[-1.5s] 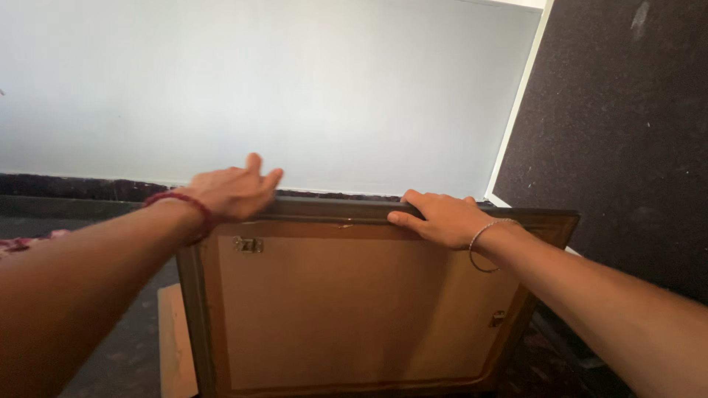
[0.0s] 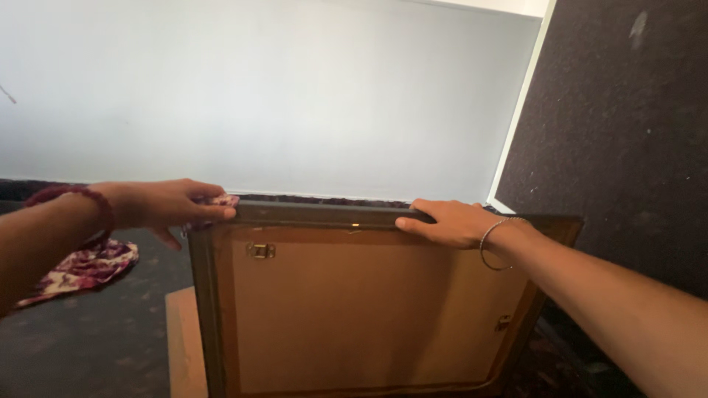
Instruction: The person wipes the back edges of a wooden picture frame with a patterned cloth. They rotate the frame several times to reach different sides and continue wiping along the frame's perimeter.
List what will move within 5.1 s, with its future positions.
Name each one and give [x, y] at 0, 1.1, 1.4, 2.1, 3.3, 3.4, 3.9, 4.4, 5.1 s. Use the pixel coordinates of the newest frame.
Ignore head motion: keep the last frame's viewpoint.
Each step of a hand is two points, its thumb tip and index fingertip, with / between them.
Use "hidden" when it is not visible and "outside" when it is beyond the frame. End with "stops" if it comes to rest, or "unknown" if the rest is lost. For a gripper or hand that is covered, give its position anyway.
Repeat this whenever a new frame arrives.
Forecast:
large dark wooden picture frame with brown backing: [374, 314] [346, 249] [374, 247] [413, 222] [419, 207] [415, 207] [425, 208] [424, 211] [438, 223]
small purple and white patterned cloth: [219, 206] [330, 41] [396, 23] [344, 38] [368, 61] [352, 78] [250, 162] [412, 5] [312, 123]
left hand: [238, 209]/[228, 213] [341, 68]/[326, 61] [402, 51]/[397, 25] [344, 41]/[345, 52] [381, 51]/[378, 54] [364, 68]/[359, 69] [264, 154]/[260, 153] [422, 9]/[417, 9] [302, 114]/[309, 108]
right hand: [401, 225]/[417, 219] [472, 199]/[477, 212] [450, 179]/[465, 187] [451, 55]/[461, 84] [486, 39]/[490, 70] [488, 39]/[492, 72] [519, 36]/[515, 65] [497, 39]/[497, 62] [504, 44]/[506, 70]

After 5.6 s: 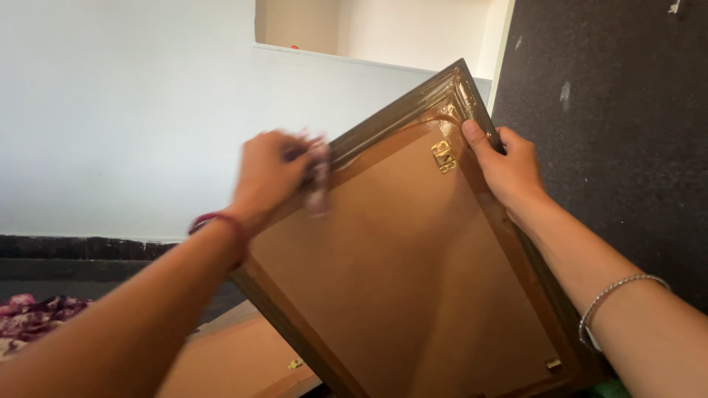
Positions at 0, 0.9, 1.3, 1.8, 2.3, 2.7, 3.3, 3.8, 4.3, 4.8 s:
large dark wooden picture frame with brown backing: [412, 276] [408, 280] [419, 277] [424, 280] [408, 268] [420, 279] [346, 306] [341, 311] [340, 311] [340, 321]
small purple and white patterned cloth: [316, 168] [320, 161] [249, 200] [229, 224] [191, 221] [211, 208] [207, 124] [199, 131] [324, 144] [311, 182]
left hand: [317, 153]/[313, 146] [321, 144]/[312, 149] [242, 187]/[238, 189] [224, 206]/[228, 204] [184, 226]/[193, 218] [198, 209]/[200, 208] [197, 121]/[205, 121] [197, 120]/[208, 129] [315, 143]/[313, 145] [304, 85]/[282, 73]
right hand: [467, 125]/[473, 150] [453, 127]/[457, 151] [489, 127]/[484, 148] [499, 125]/[500, 152] [498, 125]/[494, 148] [523, 131]/[519, 155] [491, 217]/[472, 234] [488, 197]/[476, 208] [469, 178]/[517, 178] [305, 171]/[300, 143]

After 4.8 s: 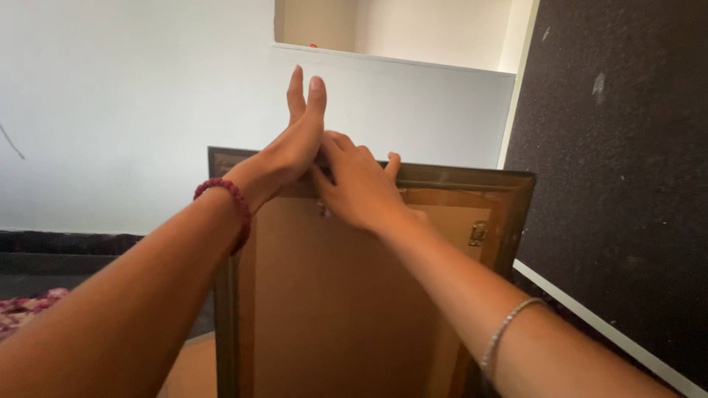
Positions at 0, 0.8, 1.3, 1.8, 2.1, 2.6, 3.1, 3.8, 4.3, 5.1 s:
large dark wooden picture frame with brown backing: [356, 316] [359, 308] [358, 308] [356, 305] [357, 304] [357, 300] [351, 298] [357, 291] [357, 295] [361, 296]
small purple and white patterned cloth: [325, 177] [493, 160] [413, 148] [414, 147] [512, 163] [362, 156] [472, 174] [528, 127] [330, 147] [441, 156]
left hand: [317, 78]/[296, 67] [317, 139]/[314, 148] [312, 151]/[313, 153] [311, 148]/[312, 150] [312, 151]/[311, 152] [311, 154]/[311, 155] [307, 159]/[307, 161] [310, 159]/[311, 163] [308, 160]/[310, 161] [322, 164]/[317, 152]
right hand: [319, 166]/[314, 138] [495, 167]/[493, 154] [397, 145]/[401, 145] [397, 144]/[409, 159] [500, 156]/[506, 158] [364, 152]/[363, 145] [466, 171]/[467, 166] [528, 133]/[517, 121] [346, 151]/[333, 155] [438, 159]/[432, 158]

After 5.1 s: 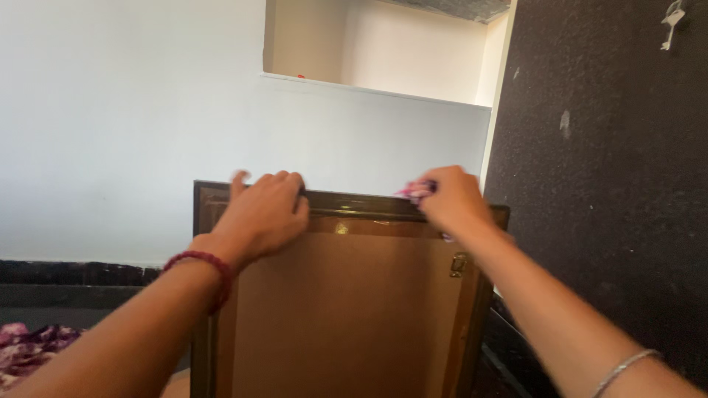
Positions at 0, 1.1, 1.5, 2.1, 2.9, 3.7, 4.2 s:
small purple and white patterned cloth: [418, 191] [256, 178] [348, 187] [248, 182] [368, 189] [253, 168] [391, 183]
left hand: [304, 200]/[299, 188] [249, 192]/[252, 163] [338, 191]/[342, 188] [261, 189]/[246, 176] [378, 182]/[372, 182] [259, 167]/[250, 176] [392, 189]/[375, 190]
right hand: [415, 194]/[409, 193] [384, 211]/[395, 190] [384, 213]/[394, 198] [383, 212]/[393, 195] [384, 213]/[394, 194] [379, 213]/[390, 195] [385, 215]/[393, 190]

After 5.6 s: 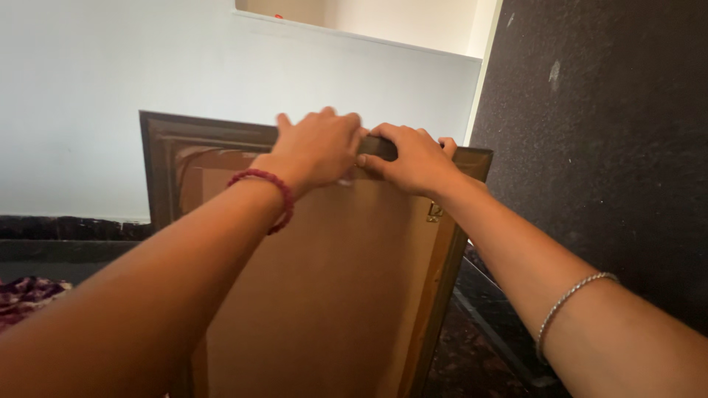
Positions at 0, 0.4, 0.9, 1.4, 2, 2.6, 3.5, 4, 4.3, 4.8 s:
large dark wooden picture frame with brown backing: [315, 292] [316, 291] [321, 290] [317, 293] [312, 296] [315, 286] [319, 273] [318, 281] [319, 290] [321, 289]
small purple and white patterned cloth: [354, 160] [315, 116] [219, 134] [366, 149] [371, 143] [478, 145] [412, 140] [453, 163] [341, 136] [399, 149]
left hand: [360, 134]/[351, 139] [299, 133]/[318, 119] [224, 154]/[219, 125] [356, 163]/[355, 140] [355, 127]/[328, 105] [294, 132]/[285, 141] [291, 140]/[288, 140] [283, 151]/[284, 142] [283, 141]/[284, 132] [287, 139]/[287, 132]
right hand: [360, 165]/[371, 144] [360, 163]/[372, 143] [361, 161]/[374, 144] [364, 162]/[370, 142] [361, 146]/[367, 138] [475, 144]/[476, 146] [397, 136]/[401, 146] [444, 159]/[449, 152] [329, 145]/[336, 129] [398, 155]/[380, 141]

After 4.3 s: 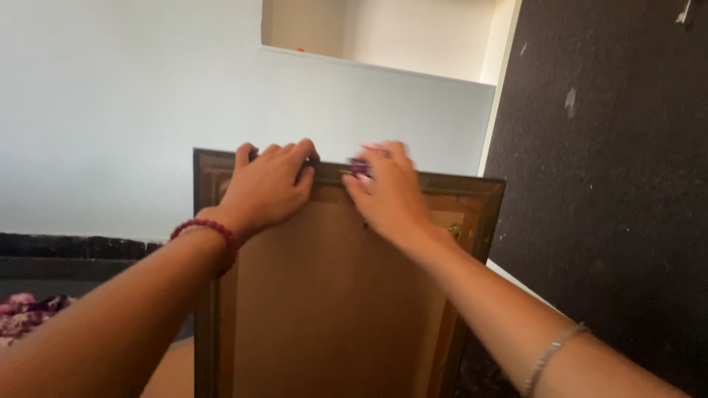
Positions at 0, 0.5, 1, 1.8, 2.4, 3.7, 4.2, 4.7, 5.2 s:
small purple and white patterned cloth: [362, 167] [416, 177] [468, 170] [432, 178] [449, 198] [339, 171] [362, 174] [224, 162] [363, 180]
left hand: [308, 172]/[308, 163] [311, 170]/[311, 163] [310, 170]/[312, 169] [306, 169]/[309, 169] [347, 218]/[310, 171] [342, 164]/[329, 159] [355, 184]/[355, 164] [220, 143]/[209, 165] [361, 167]/[349, 169]
right hand: [350, 175]/[357, 161] [415, 183]/[397, 170] [467, 180]/[458, 163] [422, 174]/[411, 169] [443, 179]/[435, 180] [387, 184]/[402, 181] stops

